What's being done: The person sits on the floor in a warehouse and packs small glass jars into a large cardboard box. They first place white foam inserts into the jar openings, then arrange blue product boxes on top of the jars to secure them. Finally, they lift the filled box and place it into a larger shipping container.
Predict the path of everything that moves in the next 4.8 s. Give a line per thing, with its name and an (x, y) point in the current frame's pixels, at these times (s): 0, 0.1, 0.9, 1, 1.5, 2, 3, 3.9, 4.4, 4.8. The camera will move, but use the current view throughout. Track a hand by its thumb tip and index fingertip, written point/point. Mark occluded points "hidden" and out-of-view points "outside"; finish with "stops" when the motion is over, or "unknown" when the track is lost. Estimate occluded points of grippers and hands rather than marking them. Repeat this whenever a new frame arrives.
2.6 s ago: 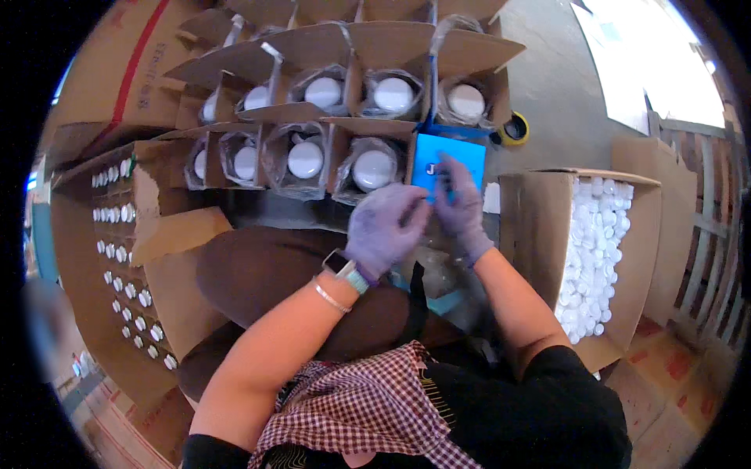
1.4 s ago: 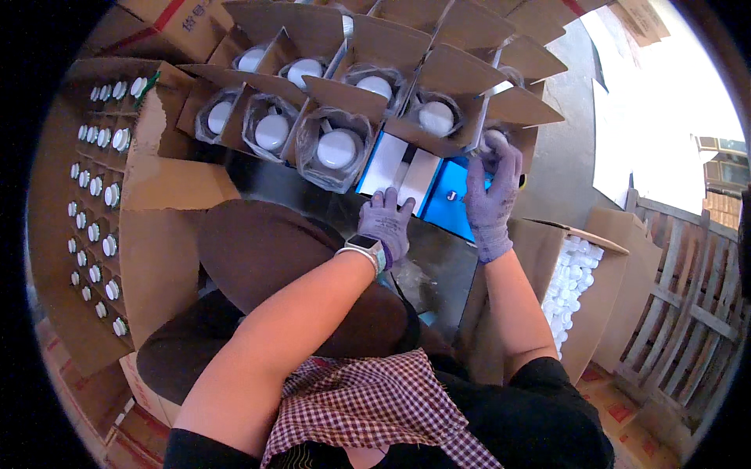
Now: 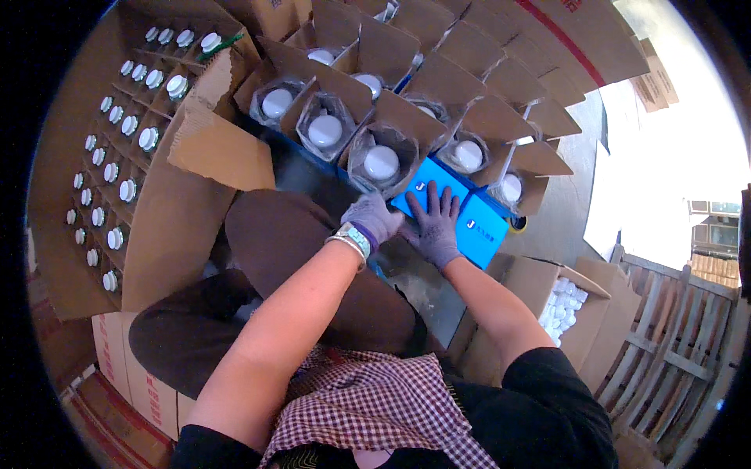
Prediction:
blue product box: (380, 163) (383, 163) (375, 153) (375, 150) (378, 153) (382, 155) (370, 142) stops
left hand: (402, 211)/(381, 203) (386, 186)/(367, 182) (389, 180)/(384, 174) (395, 170)/(387, 159) (386, 202)/(383, 173) (325, 169)/(322, 164) (303, 156)/(286, 114) (281, 152)/(276, 131) (269, 138)/(242, 121) (289, 120)/(241, 90)
right hand: (409, 223)/(411, 195) (407, 218)/(410, 190) (388, 182)/(373, 144) (383, 180)/(372, 146) (403, 162)/(399, 143) (369, 191)/(380, 172) (339, 165)/(339, 125) (316, 151)/(329, 138) (316, 155)/(308, 124) (308, 153)/(306, 118)

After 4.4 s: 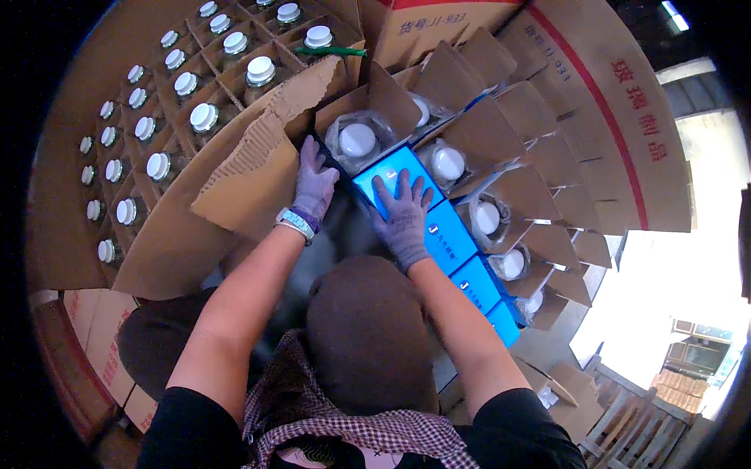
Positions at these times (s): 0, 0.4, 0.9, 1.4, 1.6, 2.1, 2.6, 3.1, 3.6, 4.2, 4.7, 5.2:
blue product box: (357, 140) (359, 138) (351, 127) (367, 128) (357, 130) stops
left hand: (335, 173)/(310, 137) (361, 162)/(323, 103) (327, 136)/(312, 111) (335, 152)/(329, 133) (329, 161)/(315, 132) (366, 122)/(331, 97) (408, 136)/(404, 106) (370, 93)/(367, 77) (374, 100)/(371, 77) (411, 138)/(408, 113) (442, 186)/(447, 160) (411, 149)/(425, 124)
right hand: (375, 210)/(380, 176) (370, 207)/(382, 171) (352, 143)/(362, 143) (347, 156)/(352, 123) (335, 163)/(340, 128) (386, 144)/(396, 119) (416, 120)/(416, 111) (395, 119)/(405, 115) (400, 119)/(399, 94) (437, 142)/(443, 132) (451, 172)/(450, 149) (440, 177)/(447, 162)

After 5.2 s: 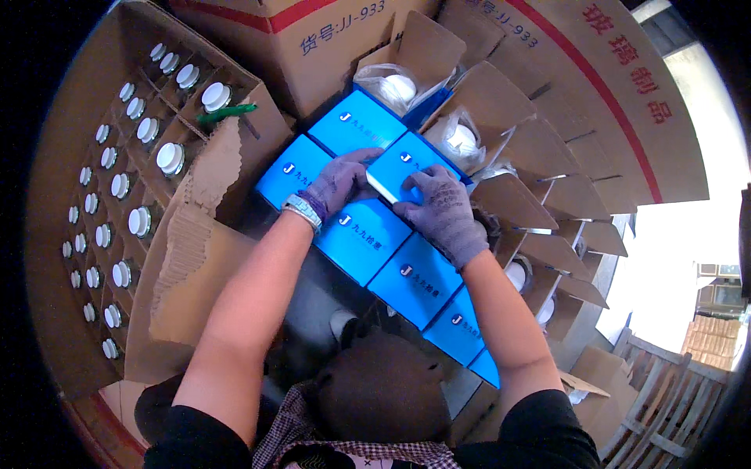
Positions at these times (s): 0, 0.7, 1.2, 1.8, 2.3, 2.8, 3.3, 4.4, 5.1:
left hand: (366, 181)/(377, 146) (372, 170)/(371, 155) (451, 270)/(465, 240) (517, 180)/(508, 183) (449, 265)/(482, 223) (441, 271)/(473, 227) (444, 251)/(465, 215) (506, 225)/(507, 210) (479, 295)/(513, 273)
right hand: (403, 208)/(409, 187) (366, 223)/(392, 182) (467, 281)/(497, 252) (453, 248)/(450, 222) (467, 269)/(479, 254) (440, 293)/(466, 263) (444, 283)/(463, 248) (464, 301)/(493, 276) (489, 326)/(508, 305)

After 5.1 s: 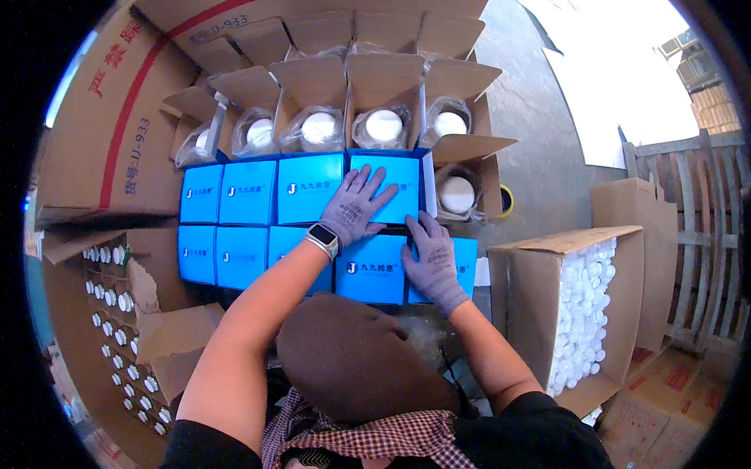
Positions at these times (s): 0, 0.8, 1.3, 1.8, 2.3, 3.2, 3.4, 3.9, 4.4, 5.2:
left hand: (382, 227)/(395, 185) (427, 212)/(441, 178) (458, 231)/(454, 203) (447, 227)/(463, 196) (447, 195)/(448, 152) (482, 111)/(473, 99) (461, 146)/(458, 116) (462, 162)/(459, 122) (359, 145)/(346, 108) (391, 127)/(393, 105)
right hand: (407, 249)/(411, 217) (444, 235)/(453, 205) (496, 223)/(492, 195) (482, 216)/(485, 207) (477, 163)/(501, 145) (460, 128)/(463, 120) (489, 142)/(483, 124) (471, 158)/(470, 150) (391, 143)/(375, 99) (418, 119)/(410, 108)

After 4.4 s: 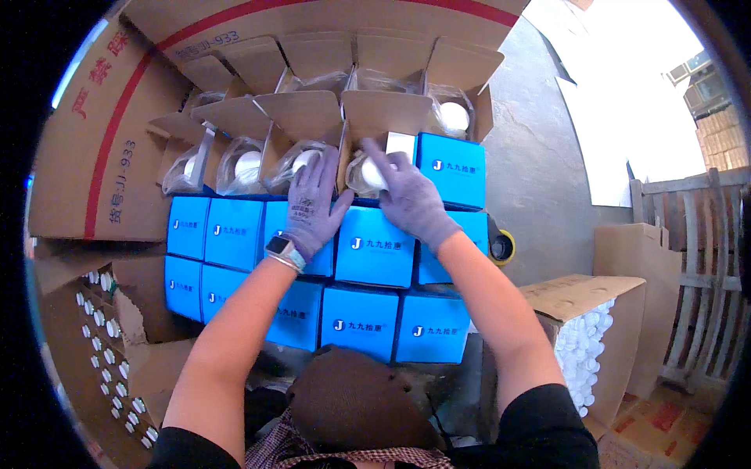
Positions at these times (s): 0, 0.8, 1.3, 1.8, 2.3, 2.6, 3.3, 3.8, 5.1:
blue product box: (303, 165) (303, 165) (303, 165) (303, 165) (311, 165) (309, 162) (312, 158) (320, 160) (328, 155)
left hand: (352, 194)/(340, 151) (389, 174)/(394, 146) (387, 196)/(392, 155) (393, 199)/(393, 157) (307, 172)/(296, 134) (266, 173)/(262, 144) (308, 177)/(317, 144) (316, 204)/(320, 159) (214, 133)/(205, 107)
right hand: (388, 192)/(372, 142) (420, 164)/(412, 148) (410, 201)/(406, 188) (409, 214)/(408, 192) (369, 185)/(346, 147) (310, 178)/(273, 141) (333, 178)/(324, 156) (345, 207)/(335, 191) (246, 190)/(254, 169)

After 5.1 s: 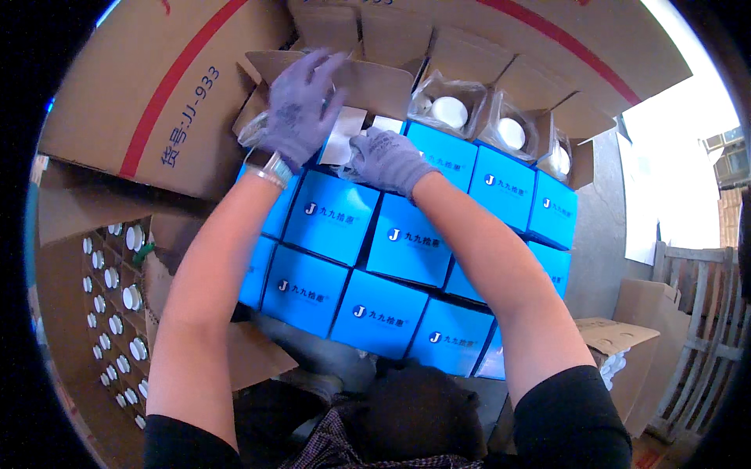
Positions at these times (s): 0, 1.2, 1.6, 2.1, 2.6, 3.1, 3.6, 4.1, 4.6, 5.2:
blue product box: (259, 127) (259, 127) (276, 125) (270, 124) (286, 122) (285, 125) (285, 125) (289, 121) (270, 128) (270, 128)
left hand: (337, 96)/(335, 63) (364, 177)/(366, 131) (338, 146)/(314, 112) (261, 127)/(249, 118) (244, 152)/(231, 128) (242, 155)/(231, 129) (246, 154)/(243, 134) (263, 145)/(252, 129) (326, 93)/(312, 66) (326, 92)/(317, 76)
right hand: (347, 172)/(357, 151) (384, 202)/(377, 172) (369, 170)/(368, 154) (261, 133)/(282, 117) (274, 148)/(261, 122) (260, 166)/(262, 130) (267, 170)/(264, 131) (279, 147)/(279, 118) (326, 100)/(327, 91) (328, 50)/(359, 30)

